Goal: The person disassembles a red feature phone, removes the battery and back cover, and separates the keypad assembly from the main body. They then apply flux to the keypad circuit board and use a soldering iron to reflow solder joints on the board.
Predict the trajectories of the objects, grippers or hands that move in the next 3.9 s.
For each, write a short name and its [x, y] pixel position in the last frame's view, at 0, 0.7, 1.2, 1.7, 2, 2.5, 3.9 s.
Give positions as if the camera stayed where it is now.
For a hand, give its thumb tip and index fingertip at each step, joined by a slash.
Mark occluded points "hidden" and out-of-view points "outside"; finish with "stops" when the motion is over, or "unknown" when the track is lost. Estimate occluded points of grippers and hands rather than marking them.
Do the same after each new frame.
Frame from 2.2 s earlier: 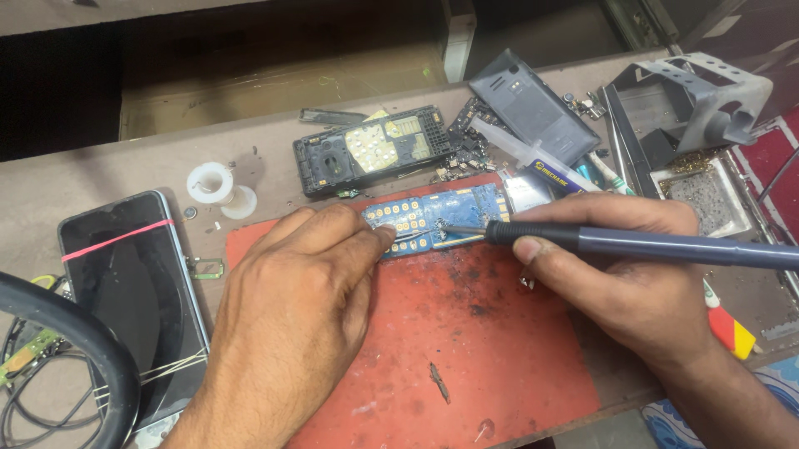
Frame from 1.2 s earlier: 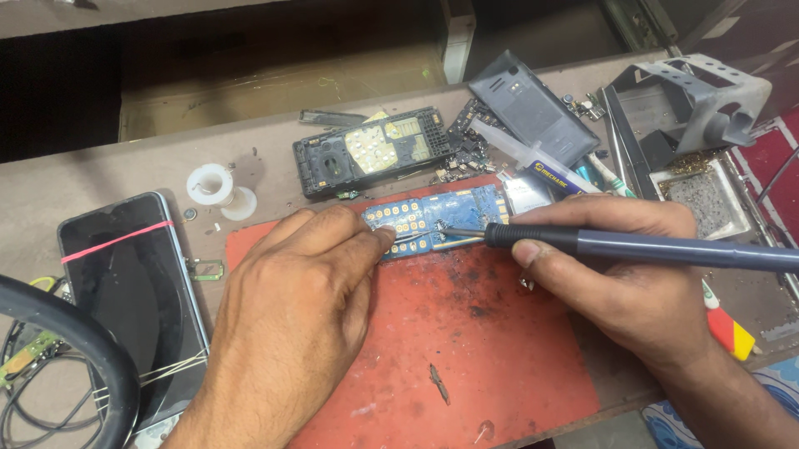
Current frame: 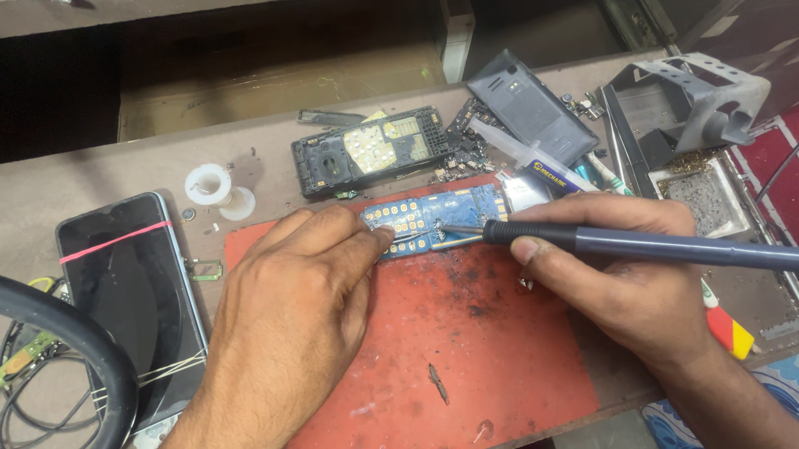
blue and black soldering iron: [611, 243] [616, 245] [659, 223] [693, 195] [704, 191] outside outside
metal tweezers: [397, 238] [397, 238] [397, 237] [398, 239] [401, 235] [546, 156] [727, 108]
left hand: [367, 266]/[385, 238] [367, 266]/[384, 238] [366, 267]/[383, 239] [367, 265]/[382, 237] [372, 261]/[385, 231] [523, 184]/[542, 141] [699, 114]/[701, 115]
right hand: [526, 246]/[520, 221] [527, 249]/[520, 226] [577, 227]/[558, 218] [638, 174]/[626, 231] [648, 169]/[643, 228] outside [770, 167]/[762, 155]

